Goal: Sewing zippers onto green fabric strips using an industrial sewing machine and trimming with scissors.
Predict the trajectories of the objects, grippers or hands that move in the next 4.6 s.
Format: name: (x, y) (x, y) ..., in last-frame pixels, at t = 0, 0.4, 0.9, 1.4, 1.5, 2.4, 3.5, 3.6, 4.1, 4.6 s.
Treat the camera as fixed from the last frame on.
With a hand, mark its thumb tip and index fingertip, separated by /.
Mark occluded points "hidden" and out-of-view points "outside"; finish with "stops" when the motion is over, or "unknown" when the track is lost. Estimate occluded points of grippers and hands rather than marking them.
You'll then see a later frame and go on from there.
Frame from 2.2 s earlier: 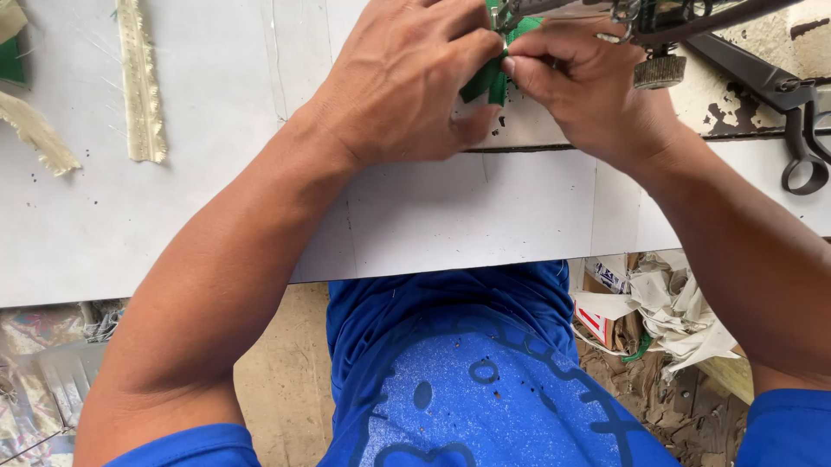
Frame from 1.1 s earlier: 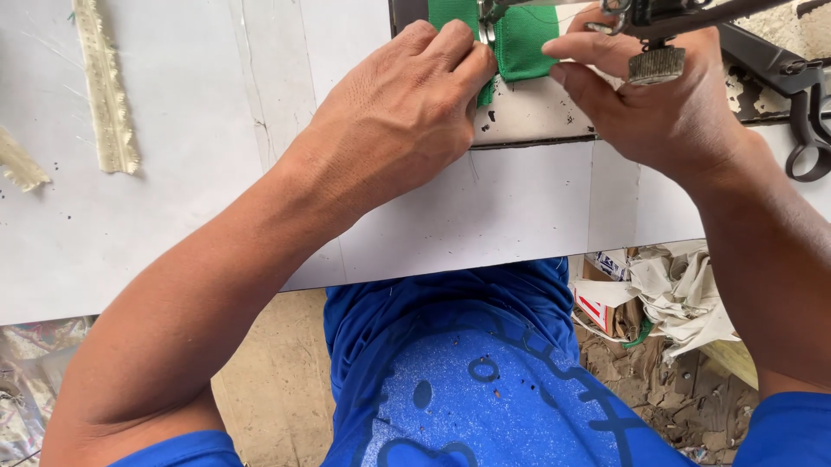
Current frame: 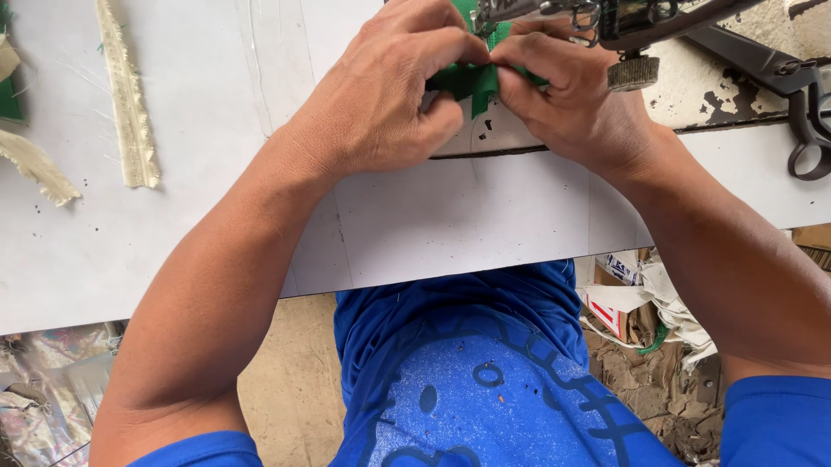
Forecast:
green fabric strip with zipper: (480, 58) (491, 51) (485, 27) (485, 21) (485, 19) (464, 3) (459, 4) (461, 10) (464, 8) (463, 15)
left hand: (440, 97)/(484, 65) (472, 67)/(469, 57) (480, 57)/(473, 64) (484, 47)/(472, 71) (486, 47)/(475, 68) (478, 56)/(469, 58) (479, 76)/(457, 95) (471, 84)/(451, 104) (468, 67)/(450, 97) (460, 80)/(447, 101)
right hand: (492, 61)/(493, 71) (507, 60)/(502, 61) (525, 67)/(531, 84) (517, 71)/(540, 81) (512, 69)/(538, 77) (490, 55)/(510, 70) (514, 69)/(503, 68) (519, 77)/(513, 69) (502, 82)/(498, 71) (508, 82)/(499, 74)

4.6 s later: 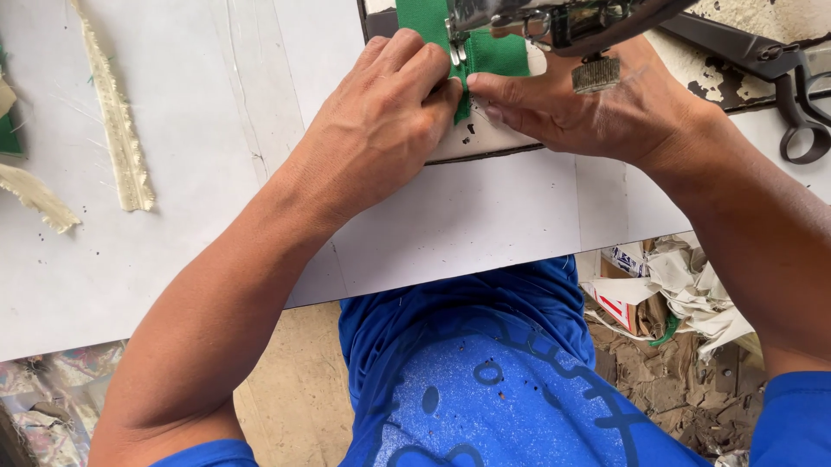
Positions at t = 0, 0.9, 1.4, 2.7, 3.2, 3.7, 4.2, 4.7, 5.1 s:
green fabric strip with zipper: (439, 26) (439, 15) (457, 32) (447, 28) (444, 27) (437, 19) stops
left hand: (440, 89)/(429, 110) (472, 79)/(448, 87) (448, 61)/(447, 70) (458, 51)/(450, 55) (459, 54)/(450, 55) (463, 58)/(455, 58) (468, 60)/(459, 65) stops
right hand: (489, 88)/(480, 80) (479, 79)/(481, 91) (500, 74)/(486, 86) (510, 49)/(516, 48) (496, 54)/(528, 67) (491, 53)/(522, 80) (504, 59)/(517, 66) (498, 54)/(523, 69) (485, 61)/(498, 70)

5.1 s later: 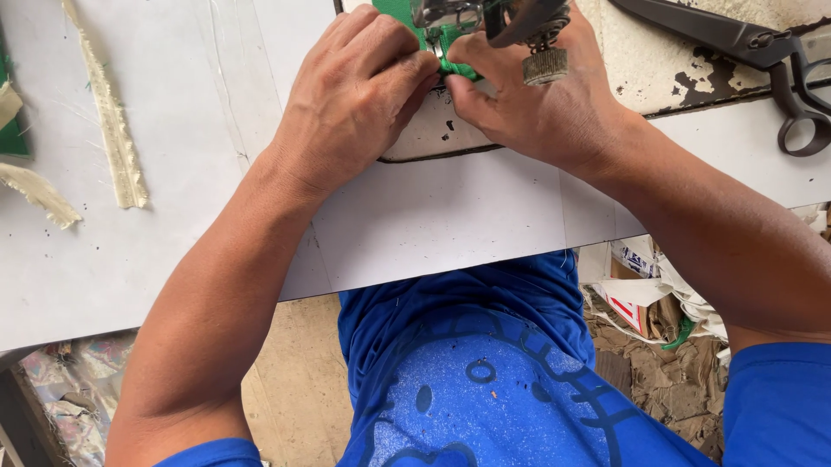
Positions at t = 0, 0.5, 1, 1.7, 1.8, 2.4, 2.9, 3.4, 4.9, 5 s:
green fabric strip with zipper: (403, 16) (407, 18) (411, 13) (439, 32) (430, 30) (421, 33) (426, 40) (408, 31) (397, 38) (396, 37)
large black scissors: (761, 42) (761, 42) (761, 42) (761, 42) (761, 42) (761, 42) (761, 42) (693, 68) (597, 64) (602, 63)
left hand: (436, 55)/(425, 67) (441, 54)/(421, 70) (436, 51)/(425, 62) (424, 48)/(419, 64) (440, 65)/(422, 61) (428, 58)/(402, 91) (402, 91)/(411, 98) (416, 78)/(405, 114) (417, 87)/(392, 118) (419, 87)/(391, 117)
right hand: (460, 58)/(472, 66) (447, 58)/(473, 75) (459, 46)/(487, 80) (451, 64)/(453, 58) (453, 63)/(452, 61) (458, 41)/(490, 67) (527, 80)/(540, 104) (620, 56)/(593, 35) (536, 68)/(477, 58) (507, 76)/(503, 42)

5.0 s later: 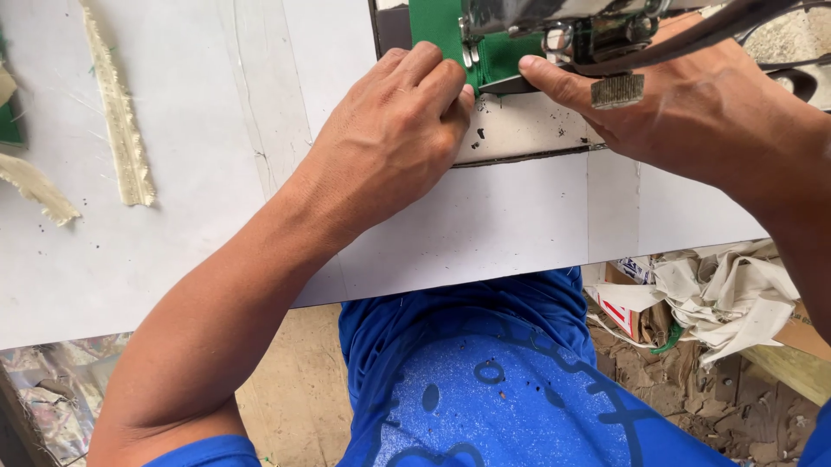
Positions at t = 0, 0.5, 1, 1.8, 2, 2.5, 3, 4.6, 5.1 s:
green fabric strip with zipper: (451, 35) (447, 38) (451, 37) (458, 29) (452, 31) (458, 27) (456, 21) outside outside
large black scissors: (662, 75) (658, 49) (644, 66) (730, 76) stops
left hand: (471, 90)/(436, 119) (459, 96)/(434, 126) (454, 101)/(437, 120) (463, 102)/(451, 107) (469, 98)/(448, 112) (466, 93)/(454, 110) (461, 83)/(444, 98) (429, 61)/(458, 45) (431, 66)/(470, 36)
right hand: (552, 81)/(550, 45) (601, 64)/(526, 59) (625, 68)/(531, 79) (523, 101)/(496, 90) (515, 99)/(483, 82) (511, 92)/(486, 83) (507, 86)/(485, 67) unknown

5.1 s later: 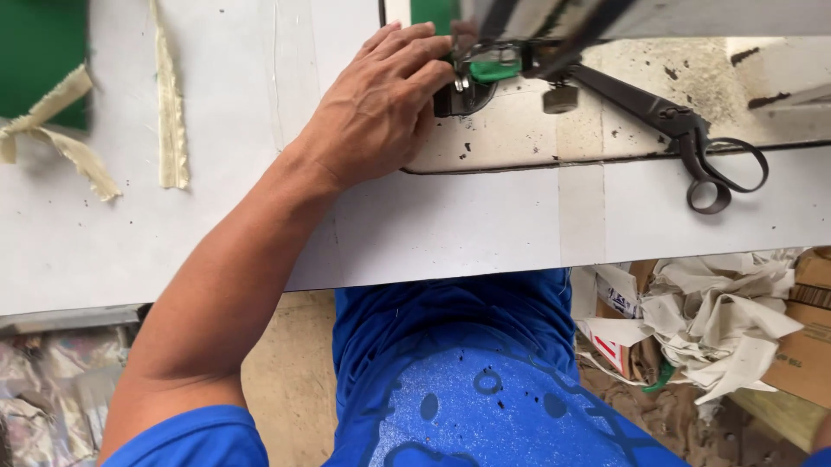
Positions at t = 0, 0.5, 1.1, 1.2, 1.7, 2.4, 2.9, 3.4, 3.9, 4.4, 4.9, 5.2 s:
green fabric strip with zipper: (439, 18) (328, 126) (306, 115) (313, 111) (312, 111) (291, 102) (312, 80) (365, 109) (359, 244) (308, 242) (361, 256) (380, 260)
large black scissors: (670, 114) (670, 114) (670, 114) (670, 114) (670, 114) (670, 114) (665, 116) (667, 146) (543, 174) (641, 148) (662, 133) (661, 134)
left hand: (422, 94)/(454, 73) (438, 120)/(429, 131) (434, 139)/(454, 124) (428, 139)/(458, 119) (433, 127)/(455, 113) (425, 89)/(447, 80) (431, 81)/(454, 71) (378, 11)/(403, 13) (357, 145)/(340, 148) (311, 257)/(307, 263) (363, 300)/(363, 298) (379, 308)/(387, 298)

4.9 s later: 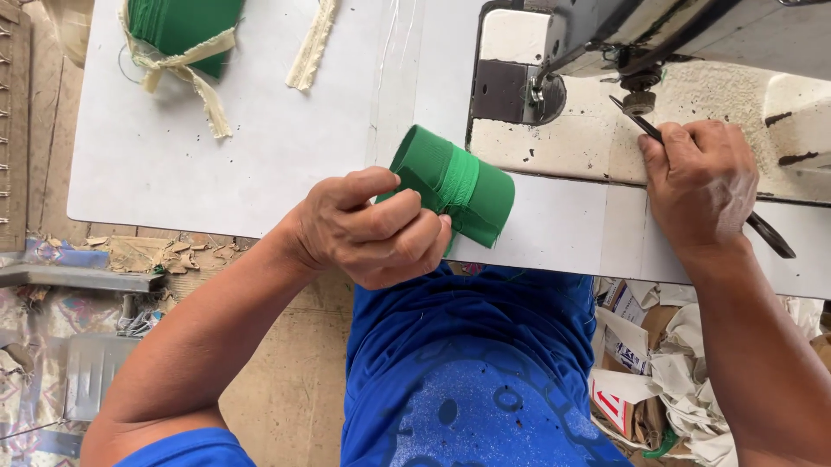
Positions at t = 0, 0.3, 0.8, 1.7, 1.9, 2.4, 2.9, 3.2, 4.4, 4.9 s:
green fabric strip with zipper: (448, 188) (470, 187) (482, 185) (470, 188) (459, 206) (455, 250) (484, 217) (474, 208) outside outside
left hand: (442, 226)/(441, 227) (463, 225)/(465, 225) (465, 222)/(466, 233) (507, 211)/(521, 183) (498, 210)/(517, 137) (512, 221)/(529, 94) (498, 214)/(503, 164) (494, 199)/(490, 155) unknown
right hand: (645, 137)/(663, 135) (641, 138)/(659, 131) (640, 139)/(663, 132) (514, 216)/(513, 218) (531, 217)/(525, 219) (534, 228)/(528, 219) (631, 170)/(588, 169) (602, 184)/(579, 171) outside outside

